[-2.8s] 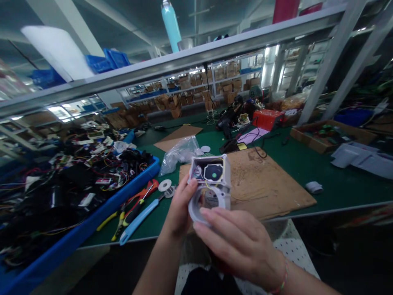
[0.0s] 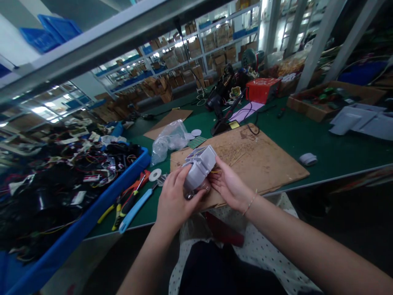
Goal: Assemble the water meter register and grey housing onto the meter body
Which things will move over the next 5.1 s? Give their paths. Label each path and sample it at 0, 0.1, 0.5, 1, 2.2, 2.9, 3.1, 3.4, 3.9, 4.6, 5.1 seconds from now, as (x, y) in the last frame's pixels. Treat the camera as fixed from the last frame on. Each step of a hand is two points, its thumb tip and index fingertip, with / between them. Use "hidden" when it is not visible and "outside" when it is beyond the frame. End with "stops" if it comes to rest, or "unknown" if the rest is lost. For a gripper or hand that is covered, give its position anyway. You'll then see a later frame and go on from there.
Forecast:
metal water meter body with dial: (200, 188) (199, 187) (195, 183) (190, 185) (201, 178) (200, 188) (197, 189) (193, 191) (195, 190) (199, 189) (200, 188)
grey plastic meter housing: (200, 166) (199, 166) (188, 166) (182, 168) (192, 164) (191, 165) (188, 166) (184, 168) (186, 167) (191, 165) (190, 166)
left hand: (202, 189)/(191, 167) (201, 190)/(189, 166) (189, 190)/(175, 169) (182, 194)/(169, 175) (199, 167)/(191, 161) (190, 172)/(189, 163) (188, 175)/(189, 165) (184, 175)/(186, 166) (179, 172)/(184, 164) (183, 169)/(186, 167) (184, 170)/(186, 167)
right hand: (216, 158)/(204, 166) (217, 160)/(205, 166) (208, 176)/(202, 168) (201, 199)/(200, 169) (202, 181)/(208, 152) (191, 194)/(196, 166) (189, 196)/(193, 170) (185, 200)/(188, 173) (202, 177)/(204, 168) (206, 175)/(207, 169) (207, 176)/(208, 169)

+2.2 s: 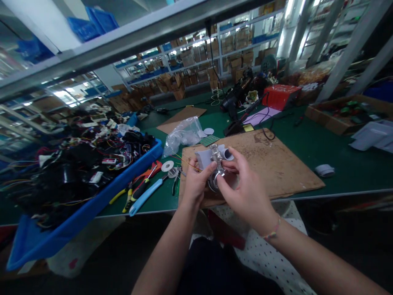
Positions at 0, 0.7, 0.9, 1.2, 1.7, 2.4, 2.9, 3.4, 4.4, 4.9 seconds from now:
metal water meter body with dial: (217, 174) (216, 183) (213, 184) (209, 184) (208, 185) (213, 184) (213, 184) (216, 191) (223, 181) (193, 166)
grey plastic meter housing: (210, 159) (209, 160) (207, 161) (202, 162) (202, 161) (206, 161) (205, 161) (206, 164) (206, 163) (213, 169)
left hand: (216, 163)/(206, 156) (207, 167)/(205, 159) (206, 169)/(204, 161) (202, 168)/(201, 161) (196, 165)/(199, 159) (201, 162)/(201, 162) (201, 164)/(201, 162) (202, 168)/(200, 164) (209, 171)/(190, 160) (213, 190)/(202, 167)
right hand: (220, 176)/(228, 149) (208, 187)/(217, 160) (206, 188)/(213, 164) (202, 192)/(209, 166) (217, 173)/(217, 165) (221, 172)/(220, 167) (222, 173)/(221, 167) (223, 176)/(222, 168) (224, 171)/(221, 180) unknown

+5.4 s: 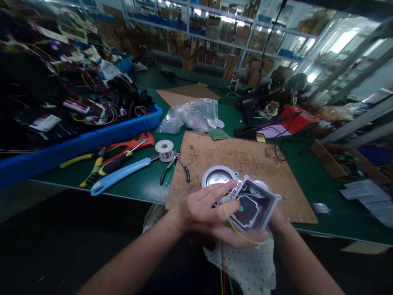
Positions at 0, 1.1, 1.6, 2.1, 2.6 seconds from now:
metal water meter body with dial: (219, 179) (234, 178) (234, 179) (232, 179) (230, 178)
grey plastic meter housing: (247, 202) (256, 203) (260, 202) (259, 201) (259, 194)
left hand: (241, 231)/(249, 221) (245, 206)/(258, 209) (246, 206)/(253, 206) (243, 208)/(259, 201) (253, 208)/(257, 199)
right hand: (234, 188)/(233, 186) (265, 193)/(263, 194) (271, 188)/(268, 192) (321, 183)/(310, 188) (273, 214)/(282, 187)

